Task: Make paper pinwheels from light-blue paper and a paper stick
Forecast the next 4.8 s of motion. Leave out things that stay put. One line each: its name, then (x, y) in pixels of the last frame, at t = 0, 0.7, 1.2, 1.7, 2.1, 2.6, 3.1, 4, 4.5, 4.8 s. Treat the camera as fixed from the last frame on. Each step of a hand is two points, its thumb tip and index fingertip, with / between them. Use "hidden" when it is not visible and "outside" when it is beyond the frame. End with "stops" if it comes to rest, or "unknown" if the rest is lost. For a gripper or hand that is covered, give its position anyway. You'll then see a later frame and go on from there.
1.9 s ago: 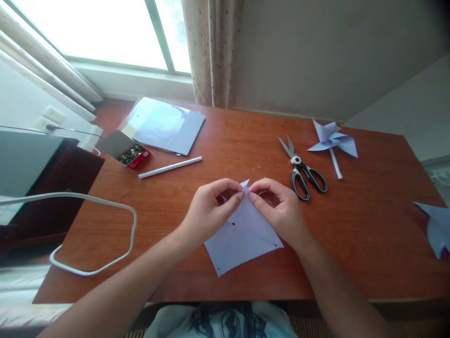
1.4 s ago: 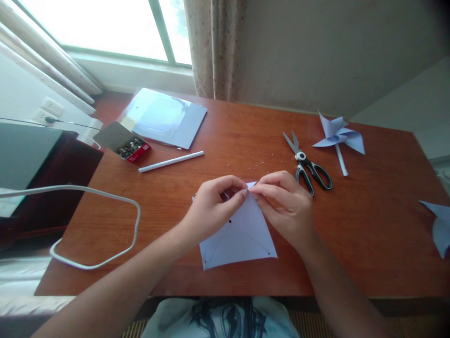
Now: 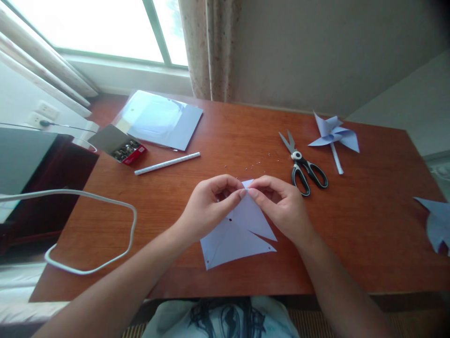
left hand: (249, 195)/(245, 197) (247, 194)/(245, 198) (243, 197)/(246, 200) (241, 195)/(243, 200) (242, 193)/(243, 196) (242, 196)/(245, 197) (238, 194)/(242, 194) (239, 188)/(239, 193) (243, 194)/(245, 202) (244, 198)/(246, 203)
right hand: (248, 192)/(247, 193) (248, 194)/(249, 195) (251, 197)/(250, 201) (249, 195)/(247, 199) (249, 193)/(248, 196) (252, 191)/(251, 195) (249, 195)/(244, 193) (251, 198)/(239, 189) (249, 194)/(250, 196) (249, 194)/(251, 198)

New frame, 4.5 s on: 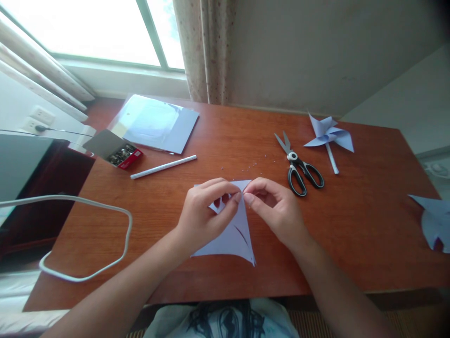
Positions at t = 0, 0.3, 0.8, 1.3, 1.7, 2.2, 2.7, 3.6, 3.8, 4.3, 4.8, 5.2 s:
light-blue paper square with diagonal cuts: (224, 218) (225, 215) (225, 211) (226, 211) (225, 209) (226, 208) (224, 204) (219, 199) (218, 195) (219, 186) (221, 185) (222, 171)
black-and-white handled scissors: (295, 160) (295, 160) (295, 160) (295, 160) (295, 160) (295, 160) (295, 160) (311, 151) (269, 192) (253, 188) stops
left hand: (239, 196)/(241, 204) (240, 201)/(242, 205) (241, 198)/(245, 200) (240, 196)/(243, 199) (241, 198)/(244, 198) (242, 197)/(244, 199) (237, 195)/(240, 199) (234, 188)/(235, 192) (232, 186)/(233, 187) stops
right hand: (245, 196)/(246, 198) (245, 196)/(248, 200) (245, 196)/(249, 198) (244, 194)/(248, 197) (245, 194)/(249, 197) (245, 194)/(249, 197) (286, 171)/(284, 165) (304, 174)/(302, 151) (264, 224)/(258, 184) (252, 206)/(254, 173) (255, 203)/(258, 168) (257, 202)/(258, 169)

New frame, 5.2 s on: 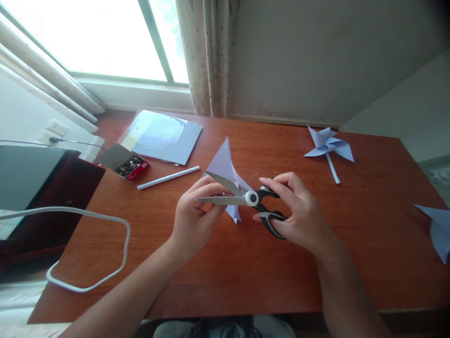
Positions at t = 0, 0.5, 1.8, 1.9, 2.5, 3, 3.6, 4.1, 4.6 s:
light-blue paper square with diagonal cuts: (224, 183) (223, 192) (223, 198) (223, 198) (224, 200) (222, 202) stops
black-and-white handled scissors: (255, 200) (256, 199) (256, 200) (256, 200) (256, 200) (271, 185) (290, 175) (299, 168) (293, 170)
right hand: (258, 213)/(259, 180) (259, 213)/(262, 180) (257, 217)/(260, 179) (257, 216)/(260, 179) (258, 214)/(260, 180) (263, 205)/(269, 177) (283, 190)/(284, 175) (300, 181)/(304, 175) (293, 184)/(299, 173)

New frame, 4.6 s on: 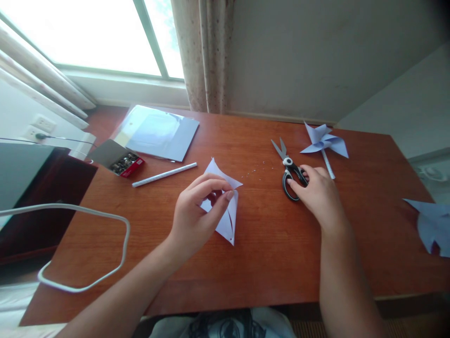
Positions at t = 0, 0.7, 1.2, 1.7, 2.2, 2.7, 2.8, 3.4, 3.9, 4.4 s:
light-blue paper square with diagonal cuts: (219, 200) (219, 202) (222, 220) (219, 224) (218, 225) (219, 223) (219, 223) (223, 216) (236, 200) (227, 204)
left hand: (233, 194)/(235, 195) (233, 194)/(235, 196) (235, 197)/(240, 195) (235, 198)/(238, 198) (240, 198)/(235, 201) (240, 196)/(235, 200) (240, 195)/(235, 201) (207, 170)/(206, 166) (212, 169)/(210, 163) (220, 176)/(214, 179)
right hand: (290, 180)/(296, 169) (235, 211)/(239, 201) (244, 202)/(238, 206) (241, 206)/(235, 212) (239, 208)/(236, 215) (238, 208)/(235, 216) (238, 208)/(235, 215) (250, 199)/(246, 205) (267, 186)/(264, 188) (282, 173)/(269, 179)

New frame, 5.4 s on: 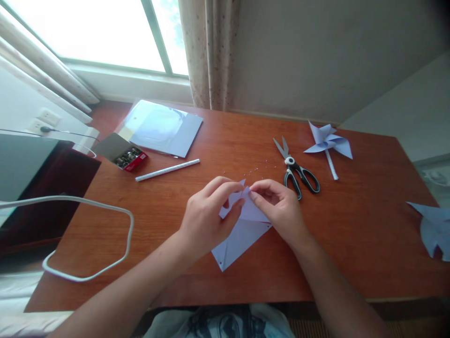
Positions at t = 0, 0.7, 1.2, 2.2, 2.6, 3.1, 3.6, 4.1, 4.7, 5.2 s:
left hand: (240, 201)/(245, 193) (242, 201)/(244, 204) (246, 200)/(247, 206) (245, 201)/(246, 202) (246, 199)/(246, 205) (247, 199)/(245, 203) (248, 199)/(246, 204) stops
right hand: (249, 193)/(249, 194) (249, 195)/(248, 196) (253, 199)/(244, 199) (252, 199)/(247, 197) (252, 201)/(244, 201) (254, 201)/(243, 199) (249, 196)/(246, 197) stops

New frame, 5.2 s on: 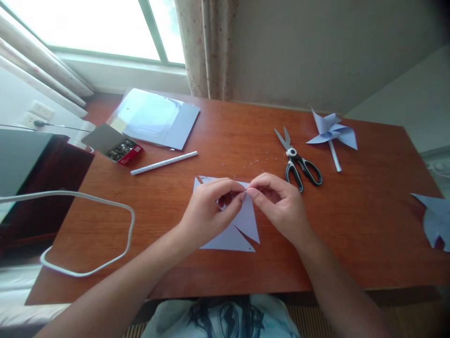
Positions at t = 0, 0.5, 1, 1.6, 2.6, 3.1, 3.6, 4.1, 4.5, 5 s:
left hand: (245, 195)/(247, 201) (247, 195)/(247, 201) (246, 196)/(248, 202) (246, 195)/(246, 203) (241, 195)/(245, 197) (240, 195)/(244, 201) (239, 194)/(244, 198) (241, 195)/(245, 199) (238, 191)/(240, 194) (239, 190)/(240, 192)

